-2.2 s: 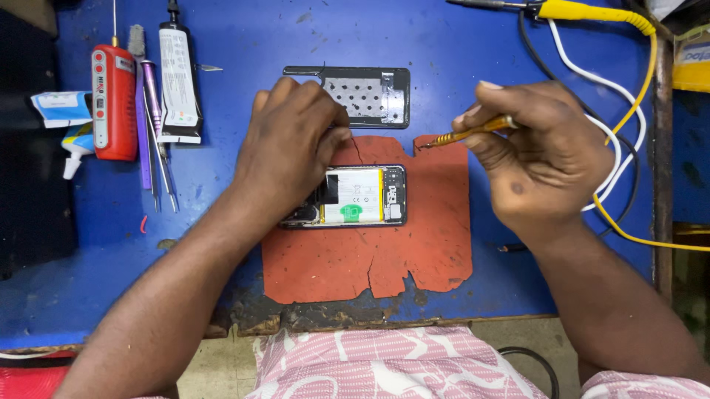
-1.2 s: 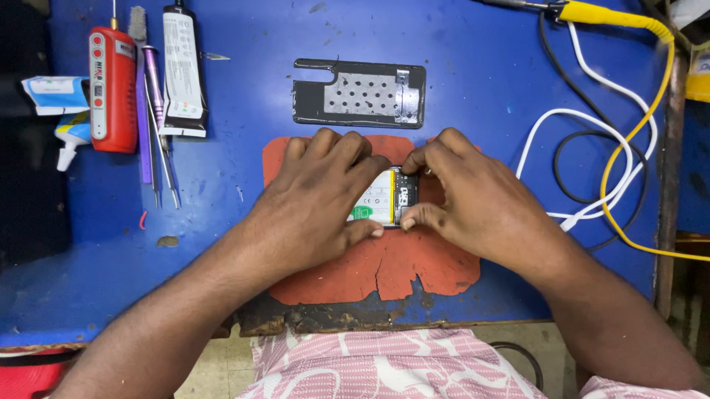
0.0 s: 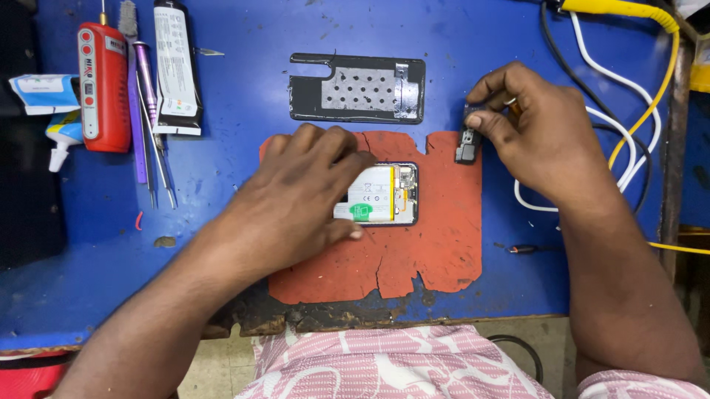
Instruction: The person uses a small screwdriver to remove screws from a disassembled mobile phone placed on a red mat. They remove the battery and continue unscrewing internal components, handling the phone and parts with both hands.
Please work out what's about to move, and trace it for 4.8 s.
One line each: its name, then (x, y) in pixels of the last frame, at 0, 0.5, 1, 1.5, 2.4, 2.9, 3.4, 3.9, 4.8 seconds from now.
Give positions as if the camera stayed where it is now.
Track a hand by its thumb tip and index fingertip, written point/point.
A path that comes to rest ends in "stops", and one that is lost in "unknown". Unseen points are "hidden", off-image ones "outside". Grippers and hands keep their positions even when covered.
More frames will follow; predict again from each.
orange precision screwdriver: (513, 105) (496, 125) (476, 150) (452, 179) (394, 222) hidden hidden hidden hidden
opened smartphone: (352, 193) (346, 196) (385, 200) (399, 198) (410, 190) (412, 184) (409, 189) (404, 191) (410, 185)
small black phone speaker module: (469, 137) (453, 126) stops
left hand: (357, 241)/(366, 162) (292, 167)/(301, 144) (315, 180)/(342, 147) (351, 243)/(352, 169) (362, 233)/(364, 157) (357, 218)/(364, 148) (356, 230)/(365, 156) (343, 174)/(349, 163) (360, 207)/(366, 191)
right hand: (469, 117)/(478, 98) (384, 237)/(388, 171) (423, 235)/(423, 168) (474, 175)/(495, 150) (395, 252)/(382, 240) (423, 219)/(364, 223) (420, 227)/(369, 234) (422, 215)/(383, 225) (417, 209)/(382, 217)

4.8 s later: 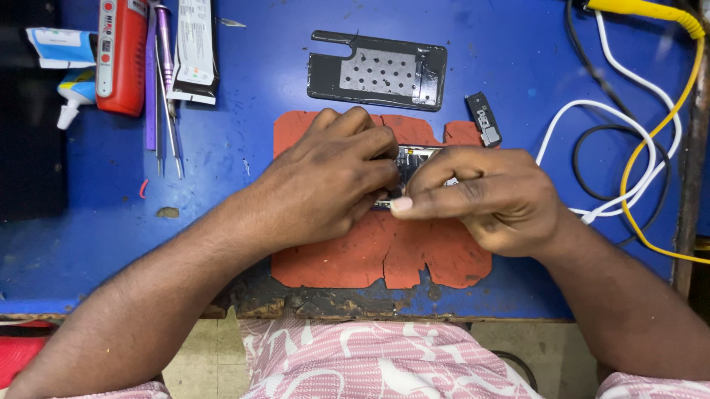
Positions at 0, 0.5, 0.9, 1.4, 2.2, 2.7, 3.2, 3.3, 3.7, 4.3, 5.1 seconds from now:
orange precision screwdriver: hidden (419, 196) (402, 198) (389, 208) hidden hidden (388, 197) (399, 193) (411, 180) (383, 194) hidden
left hand: (376, 199)/(383, 184) (392, 220)/(403, 194) (360, 145)/(366, 137) (365, 148)/(370, 142) (369, 167)/(370, 158) (362, 176)/(370, 169) (363, 183)/(378, 175) (363, 194)/(377, 187) (367, 189)/(367, 176) (366, 130)/(354, 127) (351, 158)/(356, 152)
right hand: (435, 203)/(405, 206) (451, 177)/(434, 171) (425, 188)/(409, 168) (403, 221)/(375, 222) (424, 206)/(370, 209) (420, 197)/(381, 190) (420, 196)/(389, 179) (418, 187)/(408, 166) (421, 178)/(426, 161) (407, 191)/(388, 175) (399, 205)/(357, 210)

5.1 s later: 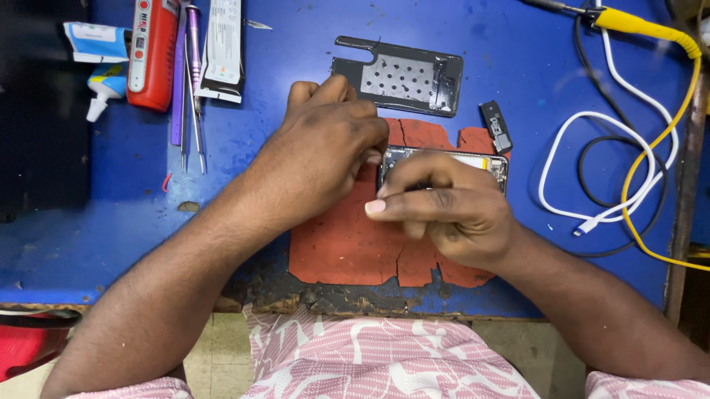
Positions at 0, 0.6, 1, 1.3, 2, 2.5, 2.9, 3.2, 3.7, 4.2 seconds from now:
orange precision screwdriver: hidden hidden hidden hidden (420, 186) (470, 164) (447, 170) hidden hidden hidden
left hand: (368, 158)/(373, 152) (359, 154)/(374, 148) (378, 152)/(373, 149) (383, 149)/(373, 147) (381, 172)/(386, 164) (400, 173)/(397, 160) (384, 128)/(378, 123) (389, 79)/(383, 73) (390, 83)/(386, 74) (376, 105)/(379, 98)
right hand: (415, 206)/(379, 210) (425, 207)/(387, 211) (423, 210)/(382, 209) (430, 206)/(384, 202) (436, 180)/(433, 161) (468, 156)/(485, 122) (448, 163)/(442, 137) (435, 190)/(425, 187) (466, 200)/(416, 192) (467, 193)/(427, 190)

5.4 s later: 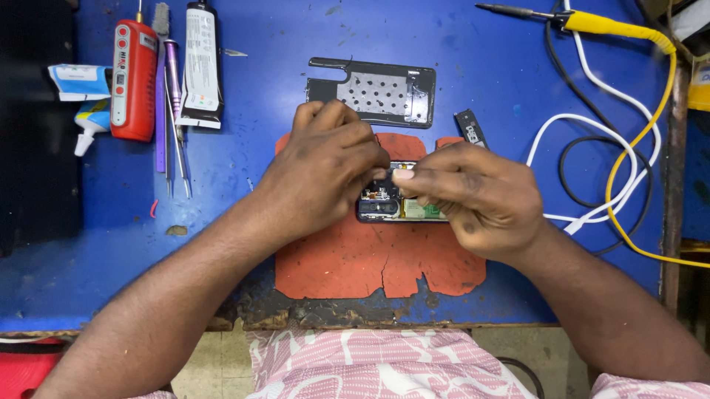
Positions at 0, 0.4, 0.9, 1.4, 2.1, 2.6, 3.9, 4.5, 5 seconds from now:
orange precision screwdriver: hidden (446, 149) (435, 149) hidden hidden (408, 163) (419, 156) (425, 147) (401, 163)
left hand: (378, 175)/(380, 165) (377, 147)/(373, 140) (365, 99)/(363, 89) (371, 105)/(365, 98) (377, 128)/(377, 120) (384, 181)/(381, 149) (389, 178)/(385, 152) (363, 98)/(364, 90) (372, 104)/(369, 91)
right hand: (436, 188)/(404, 172) (445, 145)/(445, 117) (435, 143)/(429, 116) (416, 159)/(405, 145) (435, 160)/(398, 144) (432, 158)/(400, 142) (441, 150)/(420, 119) (428, 143)/(412, 111) (398, 175)/(389, 145)

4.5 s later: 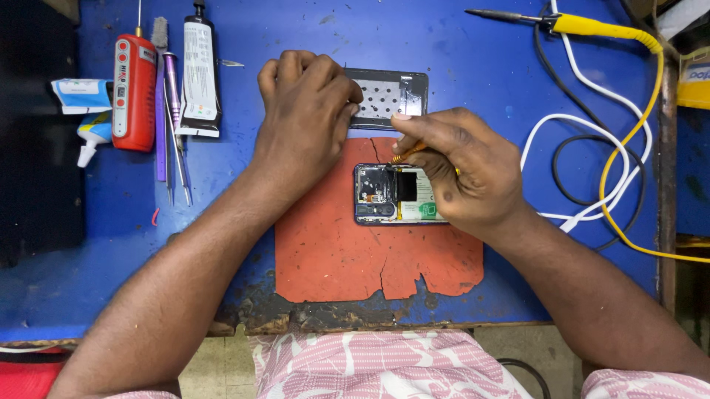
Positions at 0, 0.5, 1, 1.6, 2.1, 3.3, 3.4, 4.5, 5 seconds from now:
orange precision screwdriver: (413, 151) (390, 167) (390, 165) (391, 164) (391, 163) (431, 139) (433, 135) hidden (376, 154)
left hand: (353, 105)/(354, 98) (363, 110)/(359, 98) (362, 105)/(359, 97) (357, 175)/(363, 161) (361, 176)/(367, 160) (385, 155)/(379, 143) (378, 138)/(373, 129) (354, 182)/(359, 164) (353, 183)/(359, 166)
right hand: (416, 147)/(398, 116) (389, 179)/(377, 150) (412, 162)/(364, 158) (410, 165)/(376, 141) (401, 164)/(376, 140) (428, 137)/(428, 103) (426, 135)/(429, 102) (391, 168)/(356, 157) (398, 164)/(357, 136)

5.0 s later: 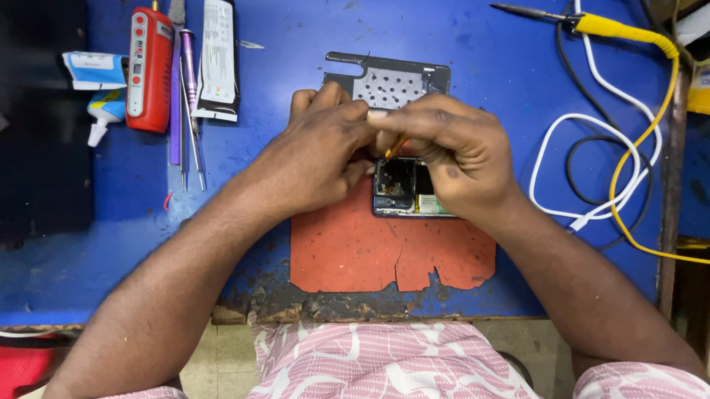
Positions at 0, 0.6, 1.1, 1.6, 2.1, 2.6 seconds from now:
orange precision screwdriver: (395, 145) (389, 161) (386, 157) (404, 146) (475, 105) (464, 121)
left hand: (366, 174)/(373, 157) (358, 173)/(368, 153) (361, 174)/(368, 154) (380, 173)/(376, 150) (377, 97)/(377, 90) (358, 85)/(362, 85)
right hand: (415, 156)/(378, 125) (395, 155)/(366, 139) (385, 155)/(368, 129) (409, 144)/(396, 111) (469, 97)/(488, 59) (451, 116)/(464, 84)

